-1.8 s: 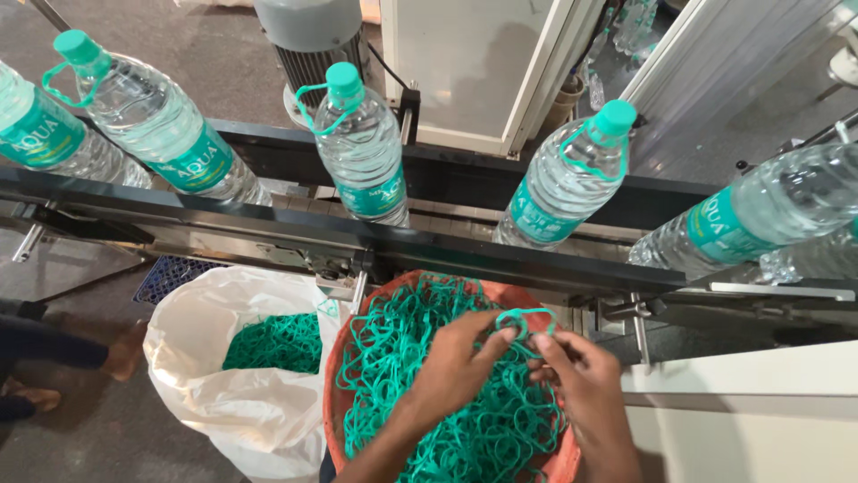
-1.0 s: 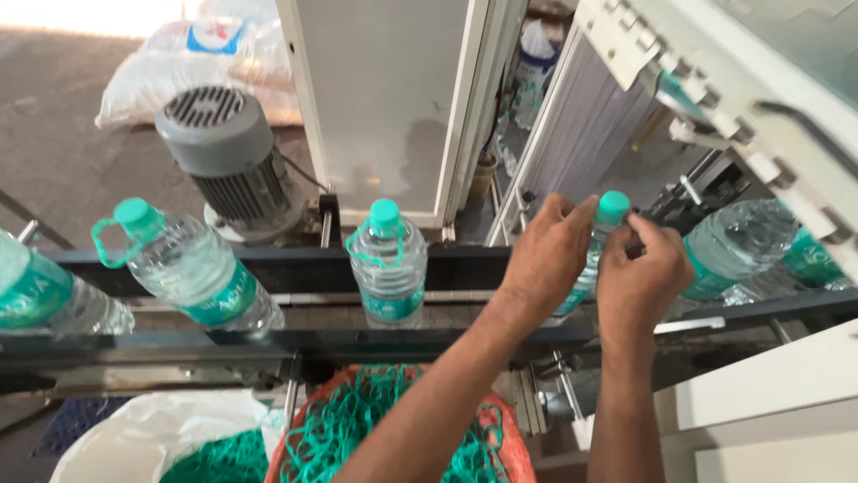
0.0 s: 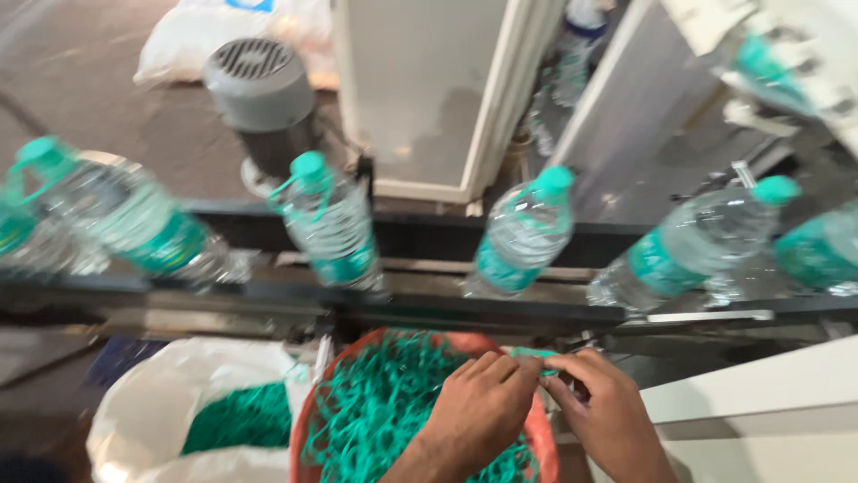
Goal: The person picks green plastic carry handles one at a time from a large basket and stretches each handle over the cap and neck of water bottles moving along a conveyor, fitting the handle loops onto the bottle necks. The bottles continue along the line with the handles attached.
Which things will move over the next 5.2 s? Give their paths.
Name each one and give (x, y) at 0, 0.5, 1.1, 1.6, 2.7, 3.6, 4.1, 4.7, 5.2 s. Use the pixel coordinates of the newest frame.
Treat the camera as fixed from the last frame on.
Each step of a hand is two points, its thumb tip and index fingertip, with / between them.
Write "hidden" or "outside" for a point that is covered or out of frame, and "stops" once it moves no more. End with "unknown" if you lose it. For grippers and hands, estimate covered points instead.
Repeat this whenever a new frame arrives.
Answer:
green plastic carry handle: (534, 360) outside (763, 263) (744, 233) (536, 208) stops
green plastic carry handle: hidden hidden hidden hidden hidden (850, 225) (803, 206) stops
green plastic carry handle: hidden hidden hidden hidden hidden hidden hidden (740, 412) outside
left hand: (526, 387)/(534, 368) (774, 201)/(778, 177) (687, 243)/(707, 204) (676, 226)/(684, 196) (536, 481)/(534, 465) (753, 210)/(754, 187) (619, 400)/(611, 376) (716, 422)/(693, 398) (787, 396)/(770, 367)
right hand: (550, 381)/(554, 355) (805, 219)/(820, 208) (727, 240)/(741, 225) (713, 227)/(722, 214) (566, 403)/(567, 399) (784, 210)/(793, 191) (633, 421)/(632, 410) (724, 441)/(707, 427) (783, 430)/(778, 397)

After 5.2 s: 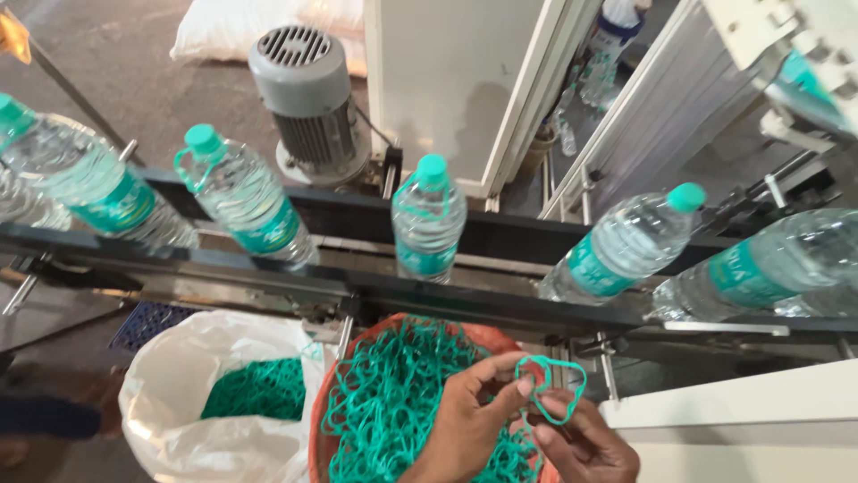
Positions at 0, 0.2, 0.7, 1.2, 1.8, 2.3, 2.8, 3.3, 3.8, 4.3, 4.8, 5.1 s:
green plastic carry handle: (551, 386) (628, 352) (672, 219) (588, 179) stops
green plastic carry handle: hidden hidden hidden hidden (638, 378) (821, 209) (781, 211) (755, 173) stops
left hand: (528, 385)/(534, 360) (594, 333)/(617, 307) (635, 224)/(642, 183) (506, 384)/(504, 373) (611, 358)/(621, 352) (768, 209)/(768, 192) (726, 214)/(735, 179) (650, 280)/(640, 255) (647, 354)/(641, 346) (762, 291)/(765, 291) (852, 179)/(853, 160) (827, 197)/(819, 172)
right hand: (555, 424)/(561, 393) (646, 361)/(657, 326) (679, 207)/(688, 191) (531, 414)/(529, 400) (652, 397)/(644, 383) (804, 226)/(804, 212) (763, 219)/(781, 190) (658, 344)/(653, 326) (616, 373)/(615, 356) (803, 312)/(813, 304) outside outside

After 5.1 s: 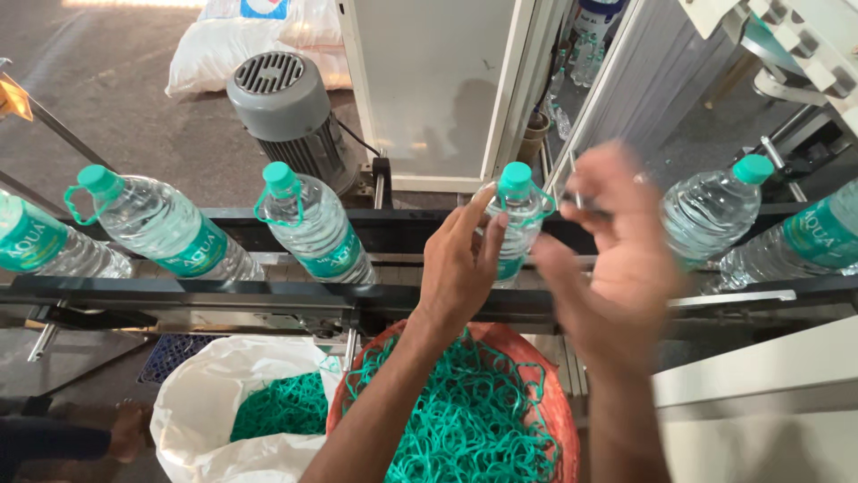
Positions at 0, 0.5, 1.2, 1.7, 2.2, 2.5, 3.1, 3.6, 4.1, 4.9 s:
green plastic carry handle: (526, 205) (490, 159) stops
green plastic carry handle: hidden hidden hidden (550, 354) (659, 237) (651, 168) stops
green plastic carry handle: hidden hidden hidden hidden hidden hidden hidden (668, 325) outside outside
left hand: (501, 222)/(492, 192) (488, 236)/(475, 204) (500, 400)/(501, 378) (529, 365)/(527, 351) (605, 226)/(604, 215) (606, 168)/(600, 147) (601, 182)/(589, 154) (649, 332)/(655, 311) (822, 125)/(812, 118) (718, 299)/(707, 291)
right hand: (544, 229)/(584, 176) (746, 288)/(789, 204) (593, 329)/(584, 315) (567, 356)/(571, 354) (665, 232)/(659, 213) (636, 166)/(636, 142) (630, 249)/(625, 240) (668, 333)/(664, 325) (848, 140)/(854, 118) (661, 339)/(664, 339)

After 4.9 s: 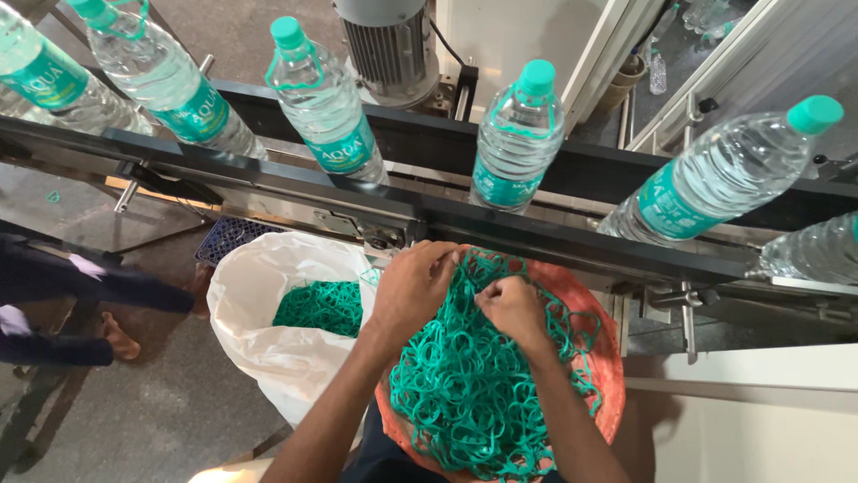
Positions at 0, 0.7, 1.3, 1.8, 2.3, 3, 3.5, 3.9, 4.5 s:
green plastic carry handle: (469, 272) (646, 261) (749, 134) (740, 133) (812, 86) stops
left hand: (459, 257)/(463, 249) (618, 277)/(614, 256) (710, 133)/(710, 92) (673, 138)/(683, 100) (848, 213)/outside outside outside outside outside
right hand: (476, 298)/(485, 299) (614, 295)/(626, 287) (756, 124)/(768, 99) (573, 293)/(584, 299) (816, 242)/(789, 241) outside (669, 334)/(665, 325) outside outside

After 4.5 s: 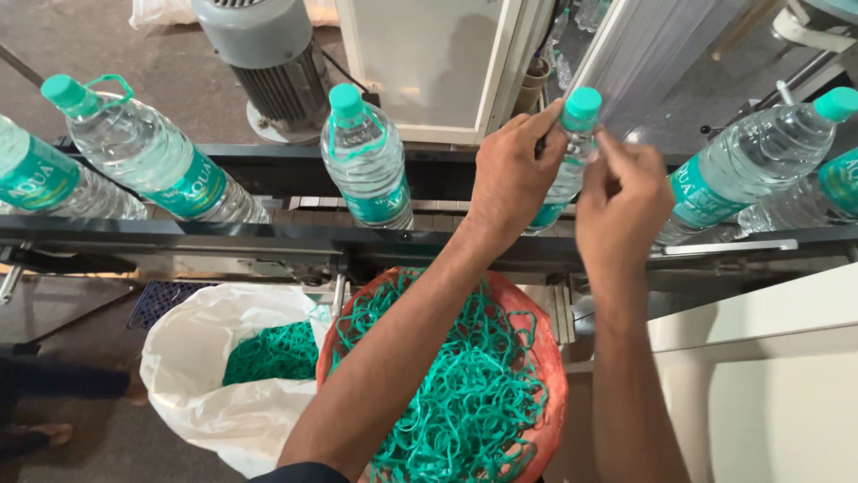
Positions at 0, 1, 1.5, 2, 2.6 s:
green plastic carry handle: (576, 137) (577, 106) stops
green plastic carry handle: hidden (528, 318) (643, 225) (720, 89) (657, 102)
left hand: (561, 136)/(563, 101) (548, 164)/(547, 127) (634, 235)/(638, 210) (713, 88)/(701, 56) (627, 105)/(633, 63)
right hand: (590, 168)/(602, 141) (531, 309)/(533, 305) (644, 232)/(635, 232) (741, 84)/(737, 76) (576, 295)/(578, 280)

